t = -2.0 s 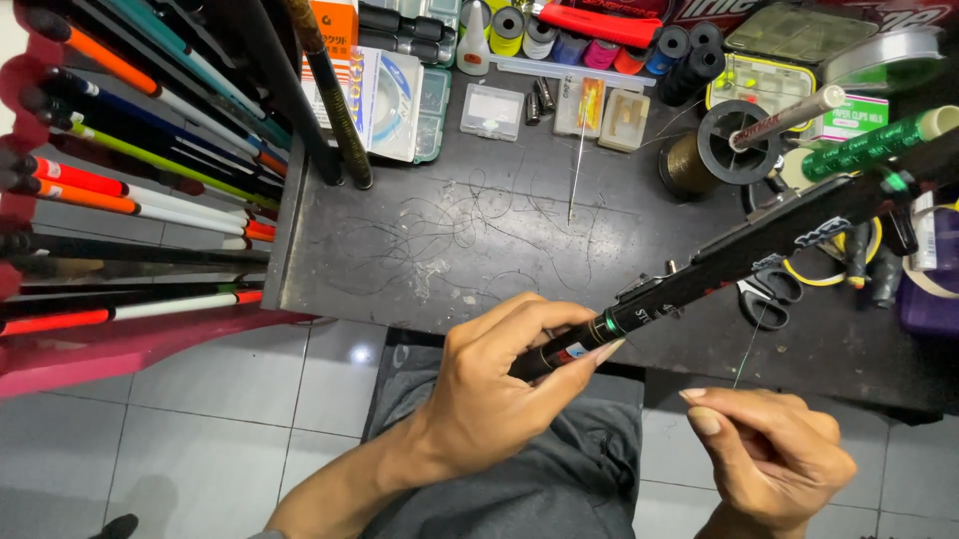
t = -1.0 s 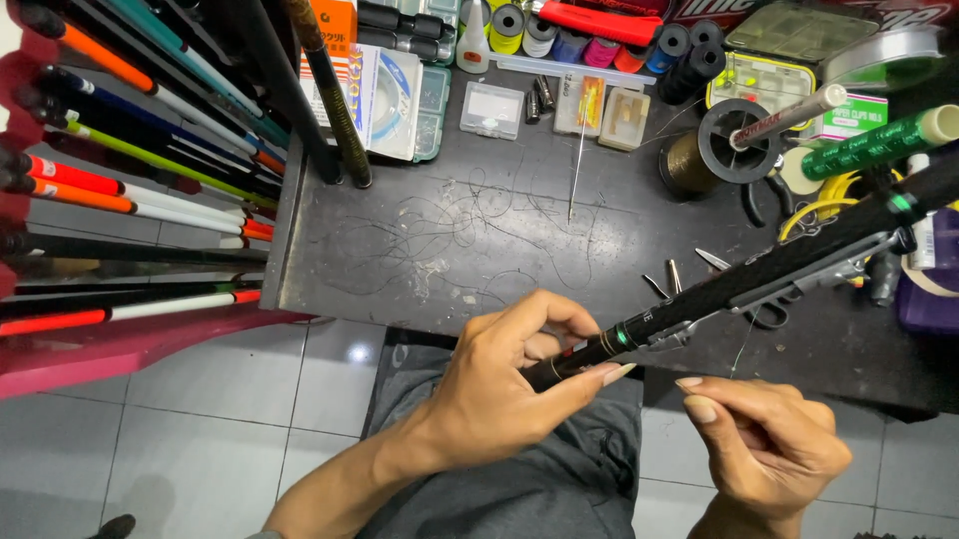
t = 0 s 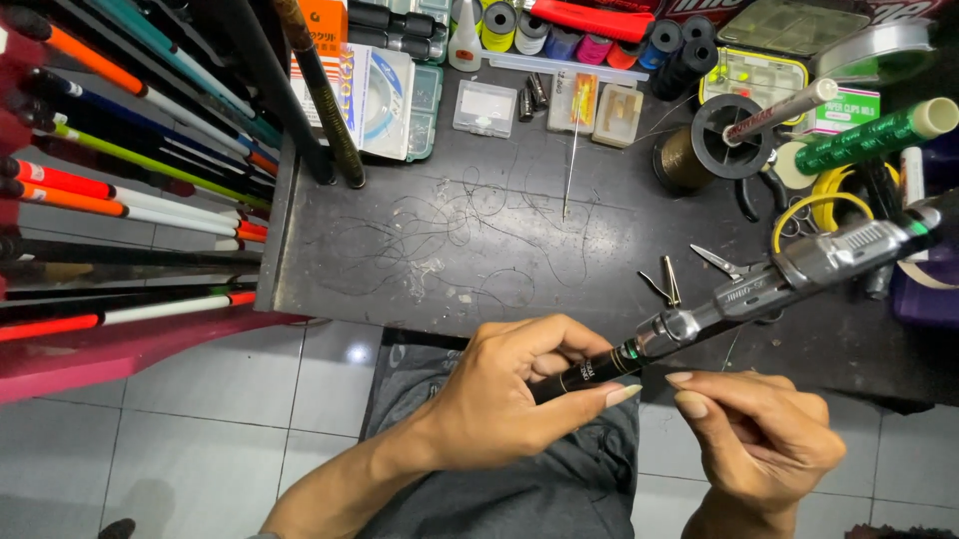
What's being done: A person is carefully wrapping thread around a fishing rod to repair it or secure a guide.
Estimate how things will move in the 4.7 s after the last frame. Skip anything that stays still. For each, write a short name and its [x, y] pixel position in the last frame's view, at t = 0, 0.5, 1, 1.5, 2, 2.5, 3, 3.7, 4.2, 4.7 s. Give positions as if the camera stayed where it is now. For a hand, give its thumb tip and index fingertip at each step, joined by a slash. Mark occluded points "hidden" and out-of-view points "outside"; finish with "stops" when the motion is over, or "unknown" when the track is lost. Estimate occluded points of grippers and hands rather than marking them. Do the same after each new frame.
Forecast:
black fishing rod: [767, 290] [767, 290] [754, 265] [766, 266] [770, 265] [715, 206] [718, 213] [725, 213] [758, 235] [755, 224]
thin green thread: [728, 355] [725, 352] [727, 352] [724, 351] [727, 349] hidden hidden [618, 329] [653, 328] [652, 320]
left hand: [620, 395]/[607, 365] [621, 396]/[621, 352] [611, 356]/[608, 333] [614, 367]/[631, 334] [599, 360]/[629, 339] [552, 336]/[574, 323] [549, 341]/[573, 330] [557, 337]/[586, 325] [578, 346]/[602, 330] [586, 361]/[593, 318]
right hand: [680, 388]/[689, 383] [676, 384]/[683, 378] [675, 383]/[684, 376] [675, 378]/[682, 373] [670, 379]/[678, 374] [722, 385]/[709, 325] [681, 368]/[586, 293] [656, 333]/[644, 332] [671, 375]/[687, 282] [688, 369]/[691, 270]

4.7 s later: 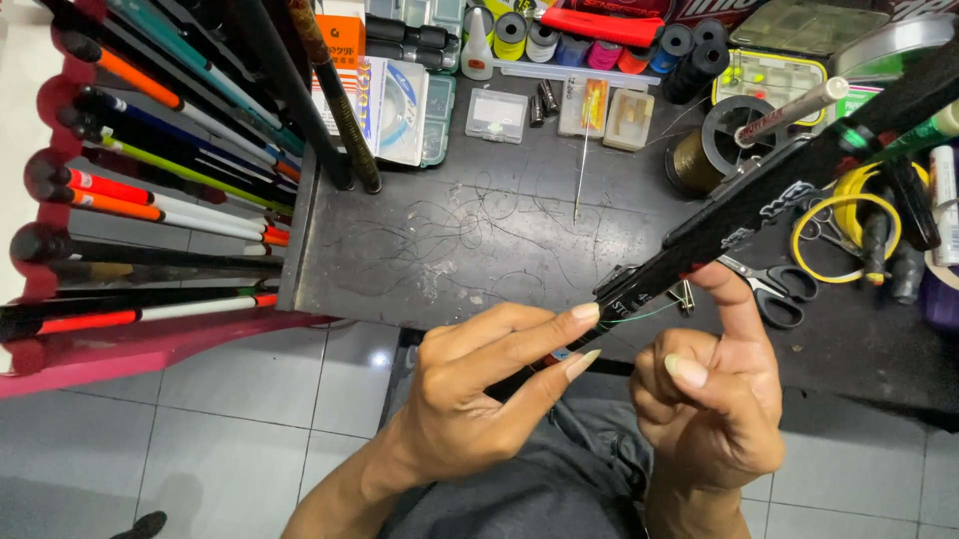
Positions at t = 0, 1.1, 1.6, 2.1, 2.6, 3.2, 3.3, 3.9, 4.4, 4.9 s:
black fishing rod: [745, 219] [737, 226] [732, 229] [731, 236] [727, 232] [739, 241] [729, 231] [715, 216] [711, 219] [723, 222]
thin green thread: [644, 314] [643, 306] [644, 310] [643, 301] [661, 282] [670, 286] [666, 278] [636, 294] [650, 279] [664, 262]
left hand: [582, 355]/[586, 311] [584, 356]/[569, 282] [583, 363]/[573, 328] [589, 363]/[581, 319] [585, 364]/[590, 334] [593, 362]/[569, 331] [588, 364]/[575, 336] [584, 338]/[556, 311] [582, 339]/[579, 307] [590, 354]/[587, 325]
right hand: [687, 366]/[692, 269] [676, 364]/[682, 263] [683, 364]/[698, 271] [676, 360]/[685, 276] [682, 361]/[693, 268] [680, 364]/[696, 273] [685, 365]/[697, 277] [699, 374]/[678, 346] [700, 369]/[679, 359] [689, 369]/[672, 365]

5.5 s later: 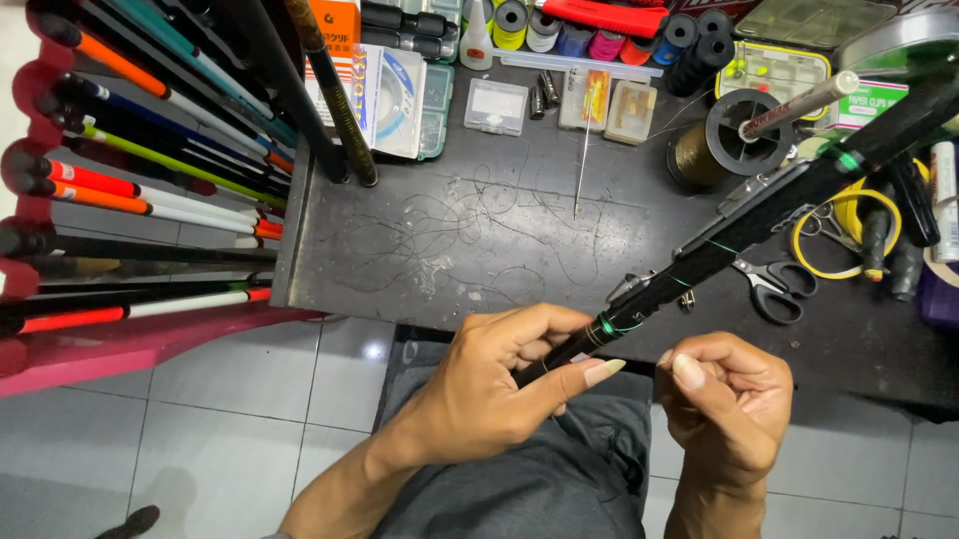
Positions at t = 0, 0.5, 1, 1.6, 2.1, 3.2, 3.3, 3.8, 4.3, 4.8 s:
black fishing rod: [737, 235] [727, 244] [693, 222] [705, 222] [730, 220] [749, 232] stops
metal nail clipper: [685, 298] [685, 298] [685, 298] [679, 277] [705, 338] [668, 334] stops
thin green thread: [680, 281] [666, 289] [629, 277] [636, 277] [662, 266] [680, 269] stops
left hand: [605, 372]/[601, 339] [617, 347]/[603, 365] [580, 328]/[558, 336] [584, 324]/[555, 335] [610, 317]/[580, 307] [618, 312]/[592, 302] [618, 313]/[592, 301] [622, 313]/[592, 306] stops
right hand: [686, 365]/[668, 366] [665, 363]/[647, 364] [690, 304]/[695, 281] [677, 292]/[675, 302] [700, 369]/[755, 312] [637, 384]/[726, 385] [634, 390]/[726, 388] [629, 385]/[721, 386] [636, 384]/[721, 382] [636, 381]/[714, 381]

